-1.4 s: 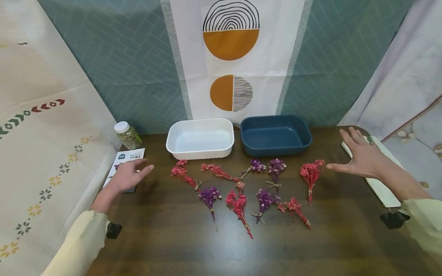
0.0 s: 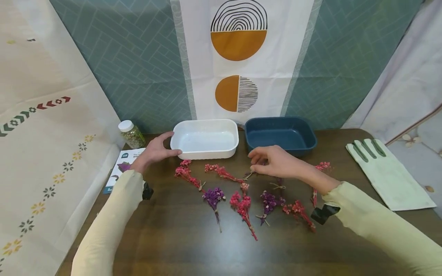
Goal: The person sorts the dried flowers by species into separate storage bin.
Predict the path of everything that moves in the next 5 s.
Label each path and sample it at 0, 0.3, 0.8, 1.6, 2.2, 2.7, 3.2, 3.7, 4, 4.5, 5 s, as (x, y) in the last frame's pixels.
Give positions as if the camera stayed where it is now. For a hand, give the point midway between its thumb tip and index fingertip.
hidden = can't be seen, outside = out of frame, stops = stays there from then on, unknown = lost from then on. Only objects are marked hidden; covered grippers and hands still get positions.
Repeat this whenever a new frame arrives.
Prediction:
red dried flower bunch: (186, 173) (186, 173) (186, 173) (186, 173) (185, 174) (181, 175) (179, 176) (188, 176) (191, 175) (197, 165) (203, 152)
right hand: (249, 164) (222, 166) (196, 175) (192, 181) (191, 183) (189, 184) (189, 182) (199, 182) (203, 181) (208, 172) (213, 160)

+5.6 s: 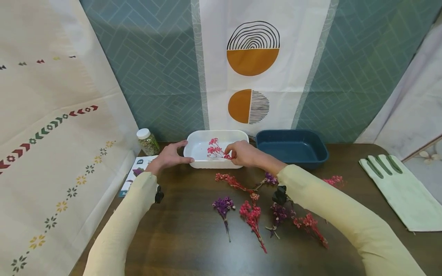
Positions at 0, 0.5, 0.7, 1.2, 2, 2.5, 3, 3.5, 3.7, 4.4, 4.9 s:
right hand: (226, 158) (222, 151) (222, 150) (219, 151) (218, 153) (223, 151) (230, 169) (235, 178) (236, 182) (235, 186) (234, 185)

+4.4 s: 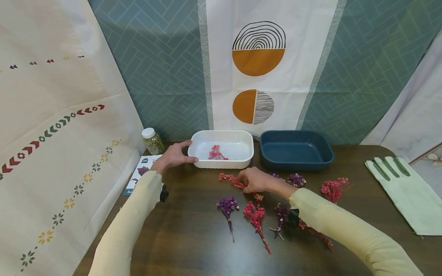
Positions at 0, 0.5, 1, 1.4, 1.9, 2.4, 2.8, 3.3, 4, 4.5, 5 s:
red dried flower bunch: (235, 181) (234, 181) (233, 178) (233, 176) (232, 171) (232, 162) (230, 154) (228, 148) (225, 147) (225, 149) (228, 152)
right hand: (239, 186) (238, 186) (238, 183) (237, 180) (237, 177) (237, 168) (236, 160) (232, 153) (228, 151) (228, 152) (231, 146)

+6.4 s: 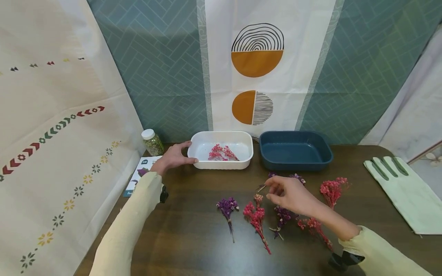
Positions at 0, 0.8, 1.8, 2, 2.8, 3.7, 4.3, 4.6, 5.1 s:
red dried flower bunch with a pale tuft: (256, 216) (256, 216) (256, 216) (255, 216) (254, 216) (253, 207) (249, 187) (244, 178) (233, 163)
right hand: (265, 192) (265, 223) (257, 224) (257, 225) (256, 225) (257, 213) (253, 194) (248, 184) (237, 170)

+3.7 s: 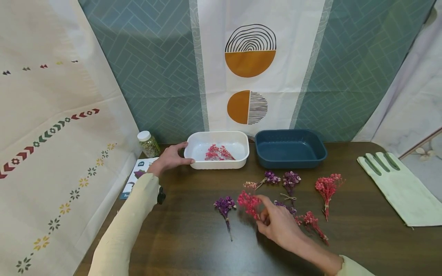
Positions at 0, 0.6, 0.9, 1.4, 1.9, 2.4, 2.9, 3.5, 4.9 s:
red dried flower bunch with a pale tuft: (250, 205) (246, 185) (240, 177) (229, 162) (223, 154) (218, 151) (214, 149) (211, 150) (209, 156)
right hand: (254, 211) (250, 192) (244, 182) (234, 169) (228, 159) (223, 154) (217, 149) (212, 151) (243, 147)

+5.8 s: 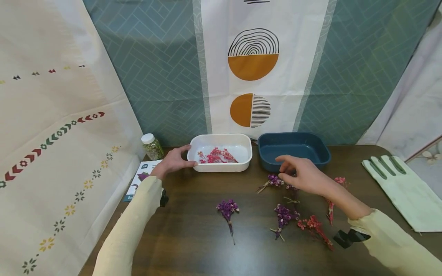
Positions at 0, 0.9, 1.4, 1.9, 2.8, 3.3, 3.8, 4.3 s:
right hand: (276, 169) (308, 200) (320, 218) (324, 234) (318, 233) (317, 234) (319, 234) (321, 234)

